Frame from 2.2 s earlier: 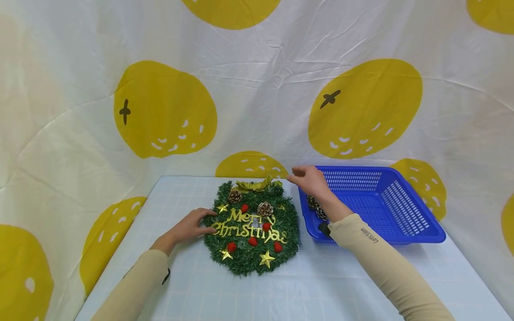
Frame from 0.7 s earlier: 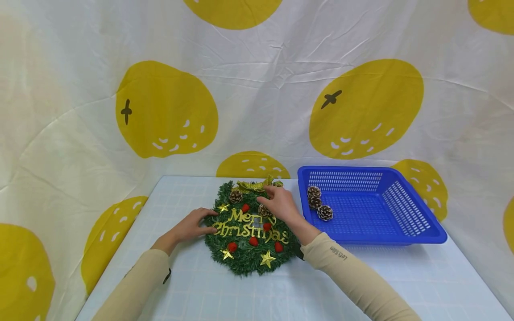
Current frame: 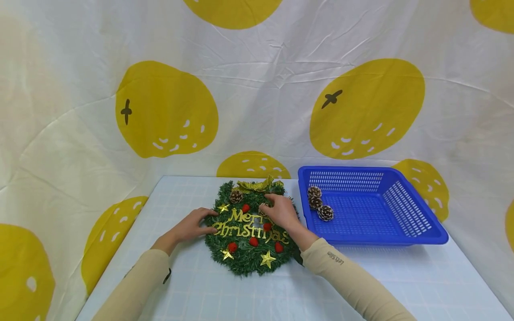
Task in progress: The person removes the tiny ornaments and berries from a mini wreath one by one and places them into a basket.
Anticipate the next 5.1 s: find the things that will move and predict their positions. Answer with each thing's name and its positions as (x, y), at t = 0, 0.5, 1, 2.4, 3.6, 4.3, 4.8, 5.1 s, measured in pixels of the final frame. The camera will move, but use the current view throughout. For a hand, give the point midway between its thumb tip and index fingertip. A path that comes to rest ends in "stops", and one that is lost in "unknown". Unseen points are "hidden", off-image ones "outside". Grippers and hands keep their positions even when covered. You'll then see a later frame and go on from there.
frosted pine cone: (264, 210) (266, 208) (266, 208) (268, 201) (272, 181) (286, 167) (301, 168) (309, 169)
right hand: (261, 202) (262, 206) (262, 209) (264, 201) (267, 180) (279, 167) (296, 164) (306, 165)

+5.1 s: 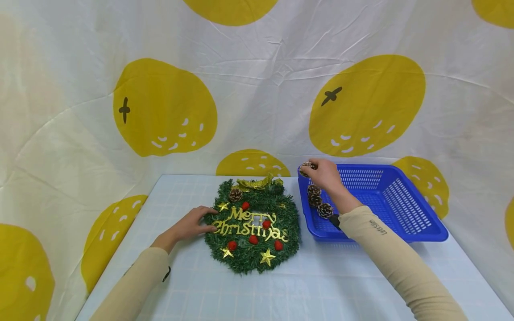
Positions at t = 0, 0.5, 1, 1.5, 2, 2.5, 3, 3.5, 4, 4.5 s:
frosted pine cone: (308, 167) (319, 170) (323, 177) (324, 184) (324, 188) (327, 196) stops
right hand: (306, 163) (317, 172) (321, 174) (322, 181) (321, 185) (322, 182) (316, 169) (293, 169) (282, 182) (279, 195)

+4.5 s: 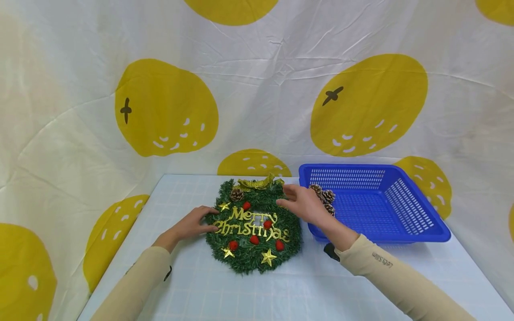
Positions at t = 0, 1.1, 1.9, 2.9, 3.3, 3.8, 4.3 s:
red berry ornament: (279, 245) (279, 245) (279, 245) (279, 246) (280, 245) (280, 245) (277, 235)
right hand: (280, 195) (273, 222) (274, 237) (276, 246) (277, 246) (276, 246) (273, 237)

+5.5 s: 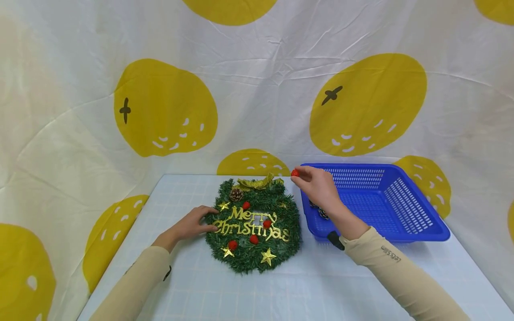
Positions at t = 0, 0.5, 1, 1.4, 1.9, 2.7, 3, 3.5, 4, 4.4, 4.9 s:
red berry ornament: (296, 173) (309, 165) (326, 164) (331, 166) (329, 175) (325, 181) (320, 190) stops
right hand: (293, 174) (307, 165) (324, 164) (331, 168) (328, 178) (324, 184) (324, 181) (322, 170) (309, 167) (293, 180) (276, 191)

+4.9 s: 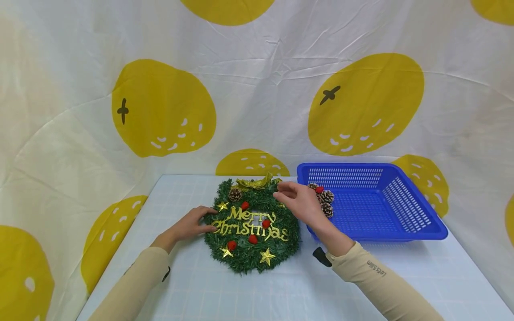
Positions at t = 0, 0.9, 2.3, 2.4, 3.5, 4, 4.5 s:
red berry ornament: (266, 224) (266, 224) (266, 223) (266, 223) (266, 222) (267, 216) (267, 207)
right hand: (275, 191) (265, 207) (262, 221) (262, 221) (261, 227) (263, 219) (263, 207)

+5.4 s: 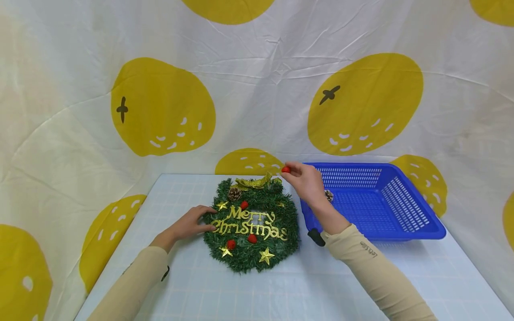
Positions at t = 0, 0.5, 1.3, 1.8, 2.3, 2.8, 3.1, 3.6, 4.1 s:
red berry ornament: (286, 169) (308, 160) (319, 168) (319, 174) (308, 189) (308, 189) (308, 189) (308, 189) hidden
right hand: (283, 170) (306, 160) (318, 170) (318, 176) (320, 178) (318, 169) (310, 167) (292, 170) (276, 179)

